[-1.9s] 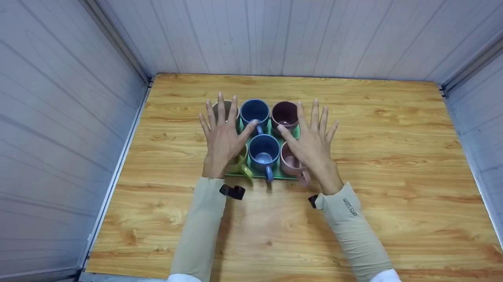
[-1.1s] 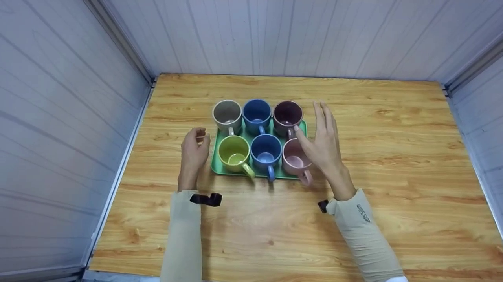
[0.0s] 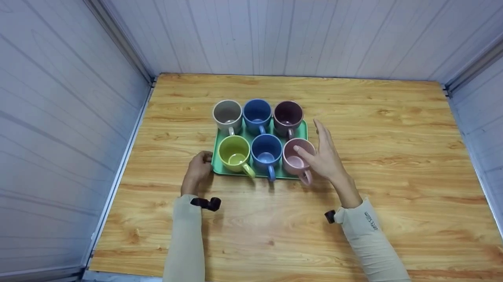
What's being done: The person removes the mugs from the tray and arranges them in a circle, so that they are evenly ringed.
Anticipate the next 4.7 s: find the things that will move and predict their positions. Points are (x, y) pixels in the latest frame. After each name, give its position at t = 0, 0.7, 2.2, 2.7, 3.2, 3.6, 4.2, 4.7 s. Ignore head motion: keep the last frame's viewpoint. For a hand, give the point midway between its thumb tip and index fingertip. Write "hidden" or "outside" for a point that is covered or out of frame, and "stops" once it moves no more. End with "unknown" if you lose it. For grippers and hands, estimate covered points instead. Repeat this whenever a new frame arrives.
pink mug: (297, 157) (299, 156) (304, 151) (311, 144) (316, 135) (320, 128) (325, 117) (328, 110)
right hand: (303, 131) (299, 149) (302, 150) (309, 143) (315, 133) (320, 125) (323, 114) (326, 105)

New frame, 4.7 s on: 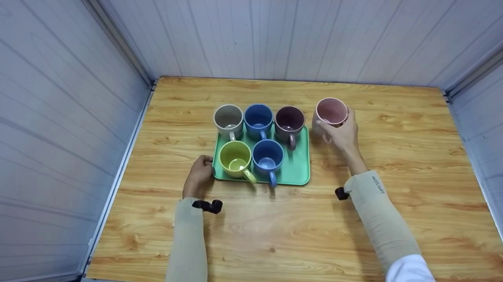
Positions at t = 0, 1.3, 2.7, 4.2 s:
right hand: (328, 111) (331, 107) (338, 97) (305, 107)

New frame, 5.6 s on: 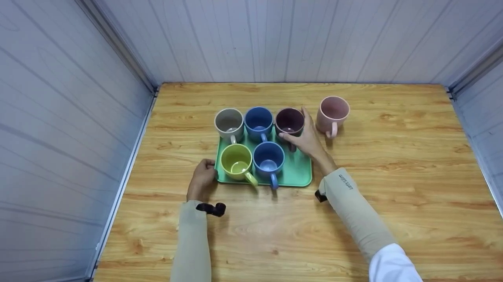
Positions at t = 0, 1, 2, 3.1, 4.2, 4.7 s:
dark purple mug: (289, 125) (290, 124) (295, 116) (320, 97) (369, 88) (376, 97)
right hand: (290, 119) (286, 120) (292, 110) (322, 88) (371, 78) (379, 88)

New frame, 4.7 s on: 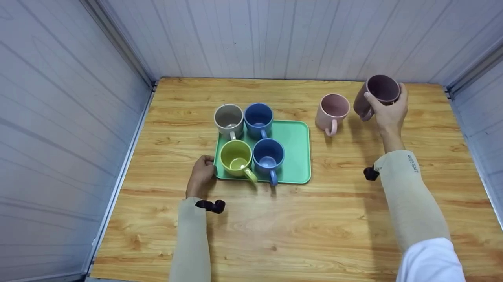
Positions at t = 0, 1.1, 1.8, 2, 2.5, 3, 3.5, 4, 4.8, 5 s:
dark purple mug: (377, 95) (366, 113) stops
right hand: (379, 86) (367, 105) (366, 108) (367, 109) (374, 103) (369, 96) (348, 96) (328, 107) (301, 128) (296, 133)

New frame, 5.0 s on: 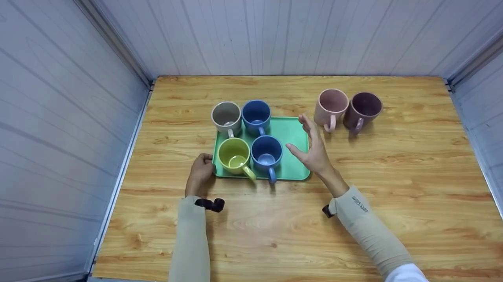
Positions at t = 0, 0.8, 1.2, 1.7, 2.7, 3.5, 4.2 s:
blue mug: (266, 154) (266, 154) (266, 154) (268, 153) (267, 153) (277, 148) (295, 140)
right hand: (293, 129) (275, 143) (269, 148) (267, 149) (266, 148) (276, 144) (295, 135)

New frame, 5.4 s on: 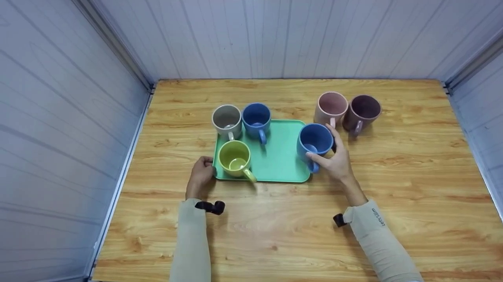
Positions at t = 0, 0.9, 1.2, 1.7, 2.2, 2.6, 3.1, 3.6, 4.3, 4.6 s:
blue mug: (314, 143) (327, 144) stops
right hand: (316, 138) (328, 139) (329, 139) (331, 140) (330, 140) (330, 142) (331, 141) (335, 136) (337, 119) (327, 113)

